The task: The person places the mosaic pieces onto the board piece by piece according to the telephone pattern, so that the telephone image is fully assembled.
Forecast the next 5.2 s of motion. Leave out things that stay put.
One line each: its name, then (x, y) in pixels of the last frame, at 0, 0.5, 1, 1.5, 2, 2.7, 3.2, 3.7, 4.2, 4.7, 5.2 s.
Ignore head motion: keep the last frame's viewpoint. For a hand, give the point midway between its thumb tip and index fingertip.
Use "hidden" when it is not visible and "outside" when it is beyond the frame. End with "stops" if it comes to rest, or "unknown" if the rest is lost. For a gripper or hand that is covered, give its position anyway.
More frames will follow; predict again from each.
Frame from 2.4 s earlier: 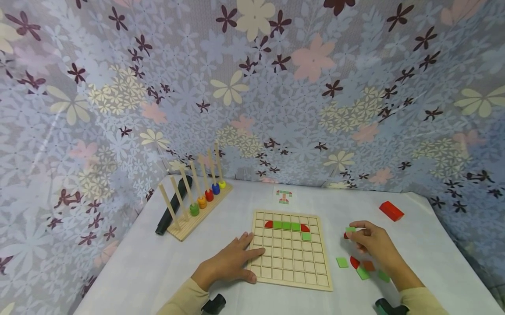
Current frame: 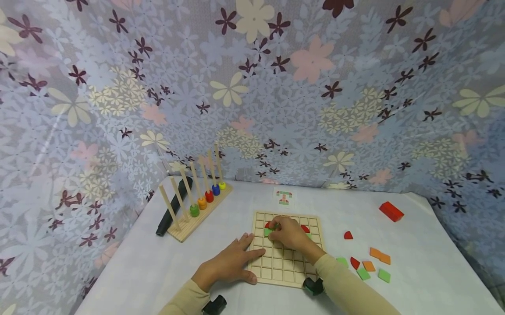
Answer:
orange square mosaic tile: (385, 259) (385, 259) (385, 259) (385, 259) (385, 261) (398, 254) (368, 241) (306, 232) (287, 235) stops
right hand: (276, 232) (335, 240) (390, 247) (389, 258) (389, 262) (403, 253) (371, 240) (313, 229) (295, 234) (296, 233) (338, 240)

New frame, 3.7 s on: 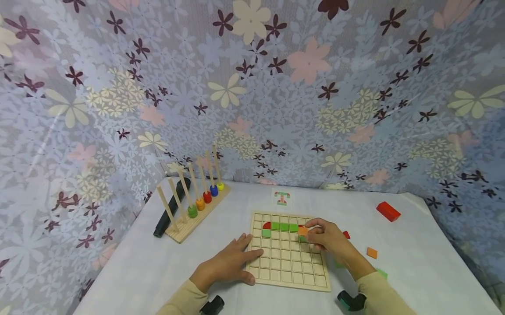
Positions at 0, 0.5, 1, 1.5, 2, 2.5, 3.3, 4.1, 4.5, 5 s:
orange square mosaic tile: (304, 232) (285, 235) stops
orange square mosaic tile: (372, 253) (372, 253) (372, 253) (372, 253) (372, 253) (372, 253) (374, 251) (357, 232) (327, 231) (302, 238)
right hand: (311, 230) (293, 235) (294, 234) (336, 240) (389, 246) (380, 250) (381, 251) (358, 230) (332, 229) (307, 236)

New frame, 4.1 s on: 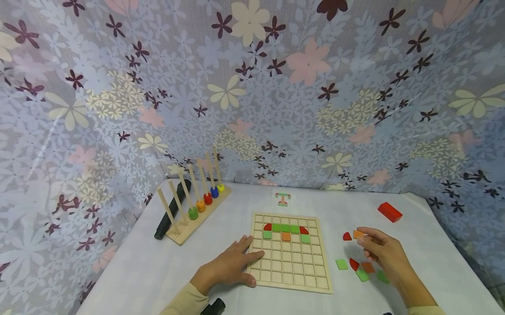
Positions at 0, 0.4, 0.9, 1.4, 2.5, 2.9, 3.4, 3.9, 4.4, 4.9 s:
orange square mosaic tile: (358, 234) (329, 232) (303, 240) (289, 245) stops
orange square mosaic tile: (368, 268) (368, 268) (368, 268) (368, 268) (368, 268) (368, 268) (368, 268) (369, 267) (372, 254) (371, 243)
right hand: (359, 231) (333, 230) (308, 238) (294, 242) (325, 244) (365, 245) (367, 260) (369, 264) (371, 249) (374, 241)

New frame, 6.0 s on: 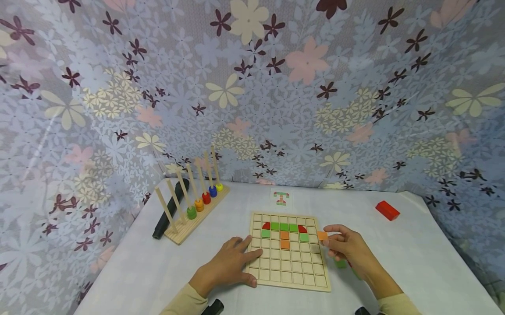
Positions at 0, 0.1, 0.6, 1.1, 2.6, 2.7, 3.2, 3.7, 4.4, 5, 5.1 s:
orange square mosaic tile: (323, 235) (318, 235) (294, 243) (286, 253) stops
red quarter-circle mosaic tile: (345, 235) (345, 235) (345, 235) (345, 235) (345, 235) (345, 235) (347, 233) (347, 226) (333, 232) (314, 240) (310, 241)
right hand: (328, 233) (324, 233) (301, 241) (292, 253) (345, 230) (346, 232) (350, 234) (347, 224) (336, 229) (318, 239) (314, 241)

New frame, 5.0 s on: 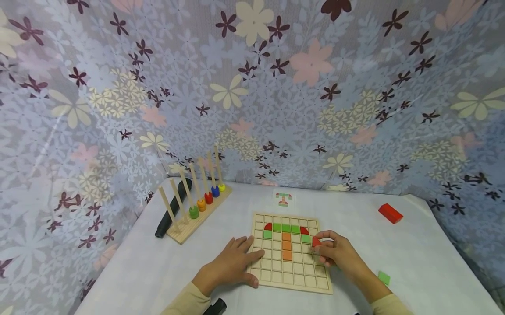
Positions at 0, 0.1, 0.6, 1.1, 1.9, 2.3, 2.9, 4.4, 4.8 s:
red quarter-circle mosaic tile: (316, 242) (312, 243) (300, 252) (297, 256) stops
red quarter-circle mosaic tile: (354, 265) (354, 265) (354, 265) (354, 265) (354, 265) (354, 265) (354, 262) (315, 236) (290, 237)
right hand: (320, 240) (316, 243) (304, 253) (304, 257) (306, 253) (360, 232) (354, 261) (318, 235) (294, 236)

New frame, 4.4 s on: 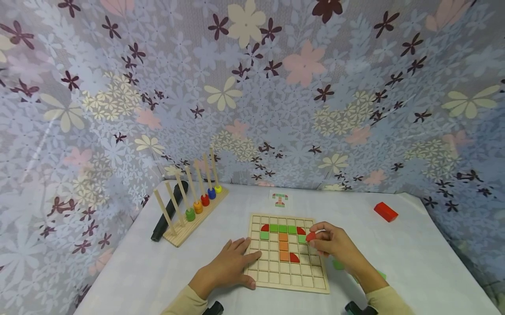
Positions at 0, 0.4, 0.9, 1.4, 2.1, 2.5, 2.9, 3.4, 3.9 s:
red quarter-circle mosaic tile: (311, 236) (287, 238) (274, 255) stops
green square mosaic tile: (383, 275) (383, 275) (383, 275) (383, 275) (383, 275) (383, 275) (383, 275) (383, 275) (377, 258)
right hand: (314, 235) (291, 237) (279, 254) (279, 256) (328, 243) (387, 261) (382, 274) (382, 276) (375, 254)

